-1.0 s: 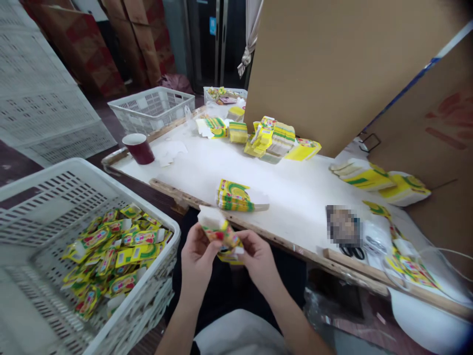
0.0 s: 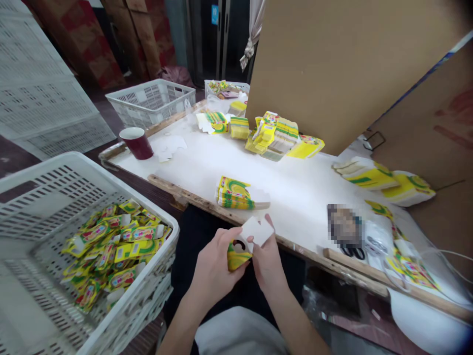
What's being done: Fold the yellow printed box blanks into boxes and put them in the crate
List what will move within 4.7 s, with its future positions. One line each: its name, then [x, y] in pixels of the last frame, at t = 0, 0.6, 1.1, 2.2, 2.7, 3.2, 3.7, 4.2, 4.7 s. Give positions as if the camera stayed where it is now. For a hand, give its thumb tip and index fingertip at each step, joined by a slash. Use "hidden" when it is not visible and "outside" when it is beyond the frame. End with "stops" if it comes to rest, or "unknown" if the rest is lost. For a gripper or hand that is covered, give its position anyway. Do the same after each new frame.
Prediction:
yellow printed box blank: [240, 249] [227, 250] [226, 237] hidden hidden hidden hidden hidden hidden
yellow printed box blank: hidden hidden hidden [235, 189] [234, 191] [186, 246] [237, 222] [236, 240] [244, 255]
left hand: [243, 261]/[241, 233] [234, 253]/[229, 230] [219, 237]/[212, 225] unknown
right hand: [246, 235]/[259, 216] [232, 255]/[224, 228] [235, 247]/[230, 230] [243, 213]/[248, 187] [243, 211]/[248, 187] [200, 287]/[198, 247] [258, 232]/[244, 223] [256, 236]/[281, 202] [251, 232]/[241, 217]

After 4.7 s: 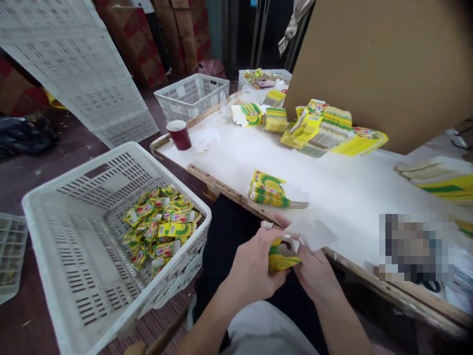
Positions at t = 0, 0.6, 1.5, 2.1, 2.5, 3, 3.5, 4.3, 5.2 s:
yellow printed box blank: [282, 253] [273, 235] [209, 231] hidden hidden hidden hidden hidden hidden
yellow printed box blank: hidden hidden [273, 184] [258, 198] [235, 240] [259, 232] [275, 249] [253, 240] hidden
left hand: [285, 271]/[286, 233] [271, 251]/[262, 220] [202, 221]/[197, 215] [254, 227]/[240, 205] [244, 235]/[236, 226] [260, 245]/[241, 205] [272, 259]/[277, 230] [226, 218]/[233, 221] [243, 217]/[234, 203]
right hand: [291, 231]/[278, 213] [288, 239]/[283, 217] [259, 243]/[271, 203] [271, 218]/[275, 197] [241, 265]/[243, 244] [286, 239]/[269, 234] [270, 236]/[262, 216] [266, 260]/[260, 238] [282, 203]/[283, 186]

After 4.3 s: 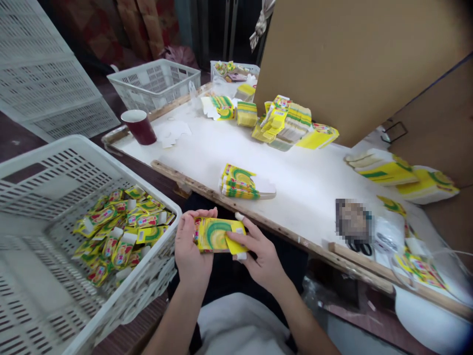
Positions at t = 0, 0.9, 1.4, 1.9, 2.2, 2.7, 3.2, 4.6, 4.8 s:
yellow printed box blank: [239, 177] [240, 181] [205, 228] [202, 225] [216, 224] [212, 222] [232, 234] [218, 238] [216, 232]
left hand: [191, 216]/[200, 219] [212, 214]/[203, 200] [220, 224]/[209, 215] [224, 226]/[210, 214] [209, 221]/[217, 218] [199, 215]/[206, 211] [244, 249]/[237, 217] [188, 223]/[203, 216] [194, 223]/[200, 213]
right hand: [236, 253]/[229, 233] [253, 196]/[253, 180] [214, 255]/[215, 235] [218, 246]/[217, 238] [228, 233]/[229, 233] [233, 233]/[227, 229] [255, 237]/[265, 212] [236, 250]/[230, 237] [228, 247]/[226, 226]

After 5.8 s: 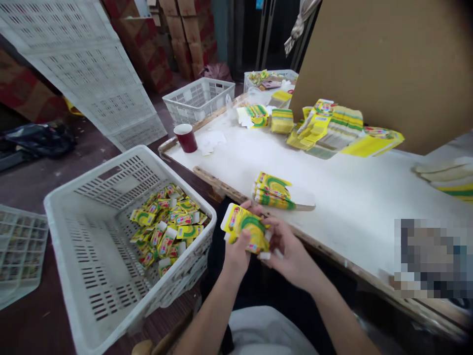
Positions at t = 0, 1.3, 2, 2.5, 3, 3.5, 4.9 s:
yellow printed box blank: [246, 229] [276, 253] [271, 232] [261, 238] hidden hidden hidden
yellow printed box blank: hidden hidden hidden [277, 186] [275, 187] [245, 233] [279, 248]
left hand: [246, 227]/[248, 209] [281, 266]/[283, 226] [274, 242]/[253, 211] [237, 220]/[238, 219] [202, 209]/[180, 195] [244, 226]/[247, 217] [283, 264]/[280, 225]
right hand: [263, 249]/[265, 222] [285, 236]/[274, 217] [285, 242]/[284, 216] [263, 252]/[264, 238] [291, 199]/[288, 184] [257, 259]/[260, 227] [287, 237]/[289, 212]

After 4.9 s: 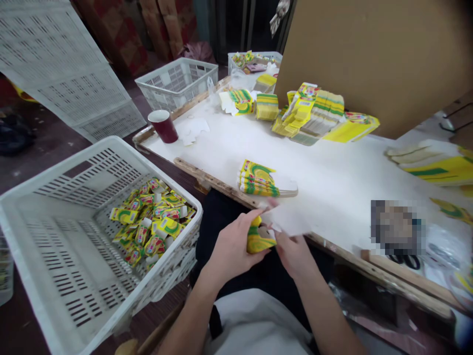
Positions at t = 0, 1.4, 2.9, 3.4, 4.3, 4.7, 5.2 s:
yellow printed box blank: [261, 237] [234, 228] hidden hidden hidden hidden hidden
yellow printed box blank: hidden [260, 174] [233, 227] [252, 222] [258, 241] [241, 228] [243, 228]
left hand: [266, 251]/[263, 213] [199, 211]/[212, 211] [237, 221]/[229, 213] [251, 246]/[228, 194] [259, 242]/[247, 204] [210, 211]/[220, 213] [227, 212]/[225, 205]
right hand: [269, 224]/[271, 200] [241, 242]/[249, 203] [243, 242]/[244, 239] [277, 225]/[263, 227] [261, 242]/[257, 214] [256, 240]/[247, 223] [244, 242]/[250, 211]

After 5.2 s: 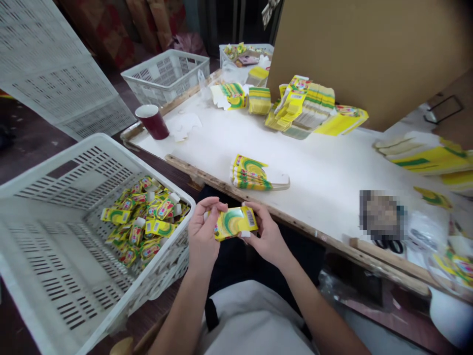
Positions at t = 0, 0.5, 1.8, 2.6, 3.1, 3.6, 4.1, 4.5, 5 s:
yellow printed box blank: [251, 169] [250, 169] [245, 214] [255, 230] [255, 218] [236, 225] [237, 229] [238, 229] hidden
left hand: [219, 207]/[217, 201] [192, 203]/[187, 190] [224, 225]/[207, 189] [255, 245]/[255, 225] [255, 226]/[242, 205] [214, 207]/[217, 211] [218, 210]/[217, 211] [224, 212]/[223, 212] [171, 201]/[154, 190]
right hand: [237, 236]/[243, 206] [266, 181]/[261, 168] [273, 214]/[258, 209] [262, 212]/[240, 206] [270, 215]/[277, 193] [246, 242]/[238, 227] [248, 243]/[240, 226] [244, 221]/[243, 203] [265, 180]/[260, 166]

